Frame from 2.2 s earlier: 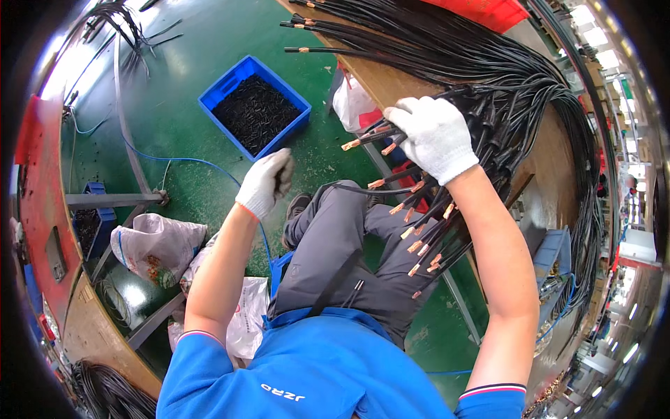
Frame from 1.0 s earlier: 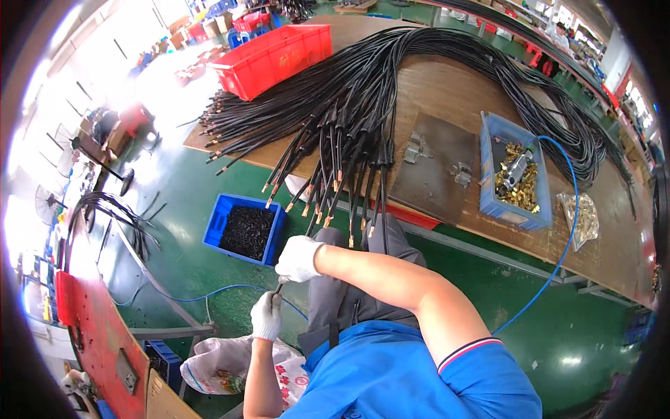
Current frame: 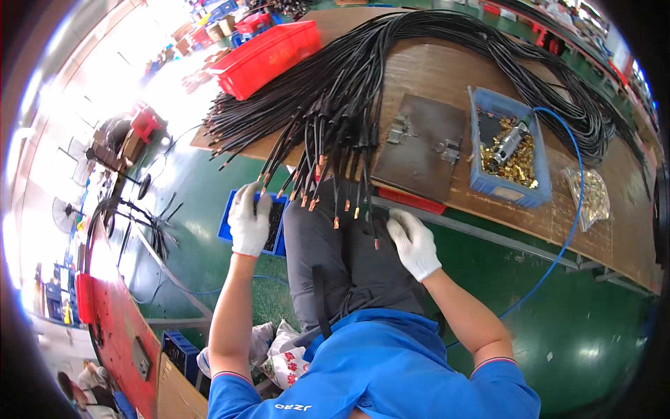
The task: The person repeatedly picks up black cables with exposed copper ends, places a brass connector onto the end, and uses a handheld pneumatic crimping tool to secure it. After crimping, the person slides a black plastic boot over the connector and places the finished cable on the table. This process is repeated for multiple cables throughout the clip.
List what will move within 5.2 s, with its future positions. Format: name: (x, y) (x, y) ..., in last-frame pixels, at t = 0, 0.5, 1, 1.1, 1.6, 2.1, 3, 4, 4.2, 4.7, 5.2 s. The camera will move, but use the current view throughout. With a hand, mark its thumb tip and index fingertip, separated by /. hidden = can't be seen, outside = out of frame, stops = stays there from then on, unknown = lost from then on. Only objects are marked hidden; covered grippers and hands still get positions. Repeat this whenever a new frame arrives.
black cable with plastic boot: hidden hidden (367, 143) (369, 146) (365, 126) (373, 151) (349, 115) (325, 102) (328, 100) stops
left hand: (266, 197)/(256, 185) (348, 156)/(349, 144) (363, 158)/(370, 145) (363, 156)/(371, 143) (362, 174)/(381, 167) (357, 143)/(375, 130) (388, 149)/(399, 131) (384, 131)/(390, 125) stops
right hand: (391, 226)/(392, 213) (308, 195)/(304, 197) (335, 195)/(332, 202) (337, 198)/(335, 210) (372, 190)/(374, 195) (389, 164)/(397, 157) (427, 165)/(427, 154) (432, 136)/(434, 138) (415, 134)/(420, 132) (513, 128)/(513, 127) (510, 122)/(510, 122)

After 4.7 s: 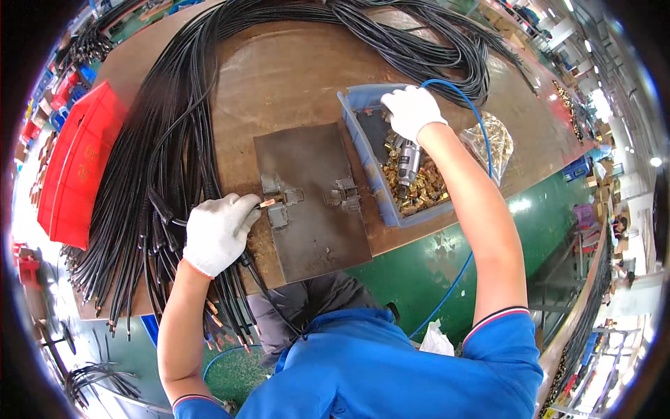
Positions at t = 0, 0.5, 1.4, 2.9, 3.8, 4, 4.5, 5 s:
black cable with plastic boot: (164, 212) (165, 211) (170, 216) (174, 209) (177, 207) (175, 209) (178, 207) (180, 202)
brass connector: hidden hidden (289, 187) (274, 198) (276, 199) (275, 198) (285, 196) (285, 193)
pneumatic tool with blue hose: (409, 162) (409, 162) (409, 162) (409, 162) (409, 162) (409, 162) (409, 162) (430, 131)
left hand: (253, 214)/(253, 204) (255, 213)/(255, 202) (255, 210)/(268, 183) (256, 209)/(258, 201) (257, 210)/(262, 201) (256, 211)/(262, 201) (261, 209)/(261, 203) (266, 201)/(261, 200)
right hand: (393, 111)/(390, 107) (388, 106)/(386, 104) (302, 180)/(289, 176) (281, 193)/(281, 185) (283, 195)/(284, 187) (281, 195)/(282, 187) (354, 156)/(361, 139) (418, 133)/(431, 109)

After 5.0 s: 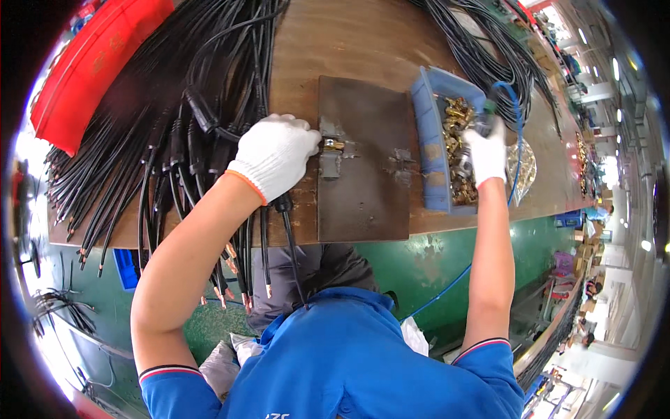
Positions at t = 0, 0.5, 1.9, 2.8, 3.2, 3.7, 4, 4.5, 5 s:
black cable with plastic boot: (207, 122) (203, 125) (200, 122) (189, 121) (204, 131) (200, 133) (202, 131) (217, 130) (222, 139)
brass connector: (333, 145) (330, 145) (330, 146) (324, 142) (345, 149) (327, 161) (331, 157) (351, 150) (350, 159)
pneumatic tool with blue hose: (479, 134) (502, 112) (368, 86) (503, 97) (470, 144) (492, 153) stops
left hand: (309, 147)/(303, 145) (303, 150)/(301, 144) (307, 150)/(304, 141) (300, 145)/(298, 137) (320, 156)/(317, 144) (308, 166)/(294, 157) (310, 162)/(298, 147) (326, 158)/(316, 145) (328, 170)/(341, 152)
right hand: (469, 132)/(484, 116) (530, 83)/(509, 72) (334, 115)/(331, 80) (508, 61)/(493, 66) (462, 128)/(474, 124) (440, 143)/(445, 115) (452, 151)/(461, 127) (393, 163)/(395, 149) (362, 158)/(355, 149)

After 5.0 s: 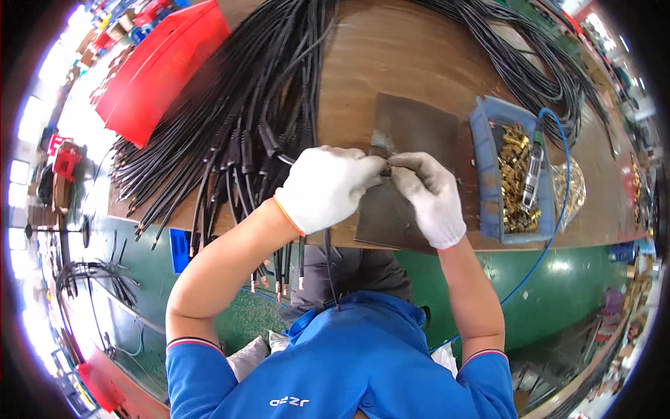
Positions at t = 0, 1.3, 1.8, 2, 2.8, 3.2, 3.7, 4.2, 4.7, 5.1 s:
black cable with plastic boot: (272, 147) (391, 189) (435, 235) (476, 255) (486, 268) (445, 209) (340, 35) (345, 46) (347, 65) (393, 135)
brass connector: (385, 171) (479, 182) (448, 221) (438, 232) (426, 248) (476, 197) (387, 109) (393, 124) (398, 139) (402, 151)
left hand: (364, 180)/(377, 164) (337, 197)/(346, 161) (346, 243)/(349, 195) (372, 252)/(389, 215) (396, 253)/(408, 227) (406, 264)/(427, 232) (374, 19)/(392, 54) (381, 95)/(378, 96) (390, 63)/(385, 83) (344, 93)/(379, 107)
right hand: (396, 171)/(391, 162) (485, 186)/(479, 164) (468, 228)/(456, 207) (457, 244)/(457, 230) (442, 257)/(443, 248) (464, 186)/(453, 181) (421, 81)/(406, 82) (392, 67)/(375, 68) (413, 70)/(401, 73) (382, 160)/(392, 127)

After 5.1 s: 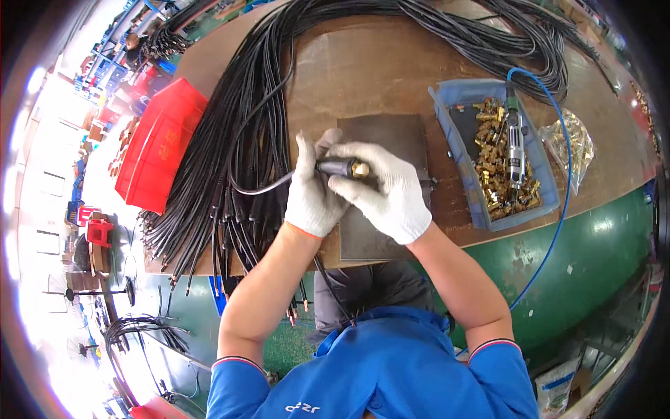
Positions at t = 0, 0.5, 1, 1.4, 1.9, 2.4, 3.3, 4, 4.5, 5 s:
black cable with plastic boot: (314, 168) (308, 126) (351, 130) stops
black cable with plastic boot: (322, 267) (322, 267) (322, 267) (313, 275) (275, 257) (252, 223) (217, 218) stops
brass connector: (360, 170) (376, 53) hidden hidden hidden hidden hidden hidden hidden hidden
brass connector: hidden hidden hidden hidden hidden hidden hidden (372, 187) (359, 182) (357, 186)
left hand: (295, 135)/(334, 135) (324, 149)/(360, 158) (265, 223)/(266, 213) (312, 262)/(316, 251) (274, 257)/(272, 239) (319, 244)/(319, 227) (312, 210)/(312, 197) (325, 204)/(335, 179) (320, 205)/(332, 178) (320, 207)/(333, 179)
right hand: (337, 186)/(339, 153) (364, 75)/(370, 62) (319, 223)/(324, 217) (342, 302)/(338, 295) (338, 256)/(334, 236) (339, 234)/(343, 227) (481, 118)/(479, 113) (379, 188)/(369, 175) (369, 173)/(358, 172) (364, 174)/(354, 175)

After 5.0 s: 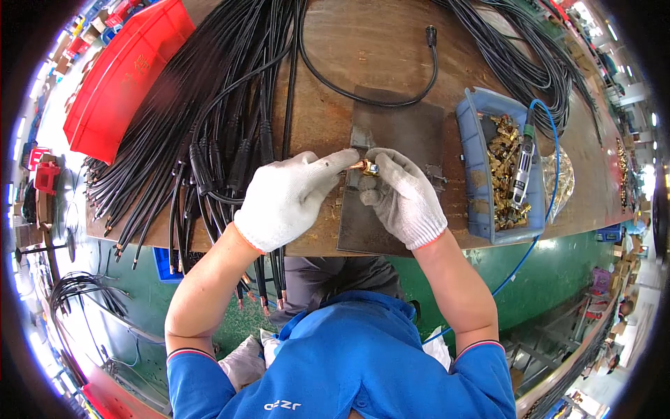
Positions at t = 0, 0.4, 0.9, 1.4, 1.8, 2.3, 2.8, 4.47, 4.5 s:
black cable with plastic boot: (203, 184) (205, 183) (205, 174) (211, 163) (208, 165) (215, 154) (210, 154) (205, 151) (205, 150)
brass connector: (371, 168) (367, 170) (356, 159) (354, 153) (361, 156) stops
pneumatic tool with blue hose: (523, 166) (523, 166) (523, 166) (523, 166) (523, 166) (527, 154) (536, 134) (413, 106) (425, 108)
left hand: (322, 183)/(347, 154) (329, 185)/(350, 160) (337, 169)/(338, 155) (339, 158)/(339, 148) (337, 158)/(343, 148) (340, 152)/(341, 145) (338, 153)/(340, 144) stops
right hand: (384, 157)/(367, 154) (380, 156)/(368, 158) (366, 150)/(365, 149) (362, 147)/(364, 139) (382, 150)/(386, 143) (514, 160)/(533, 143) (579, 113)/(566, 95) (382, 97)/(390, 69) (400, 87)/(405, 60)

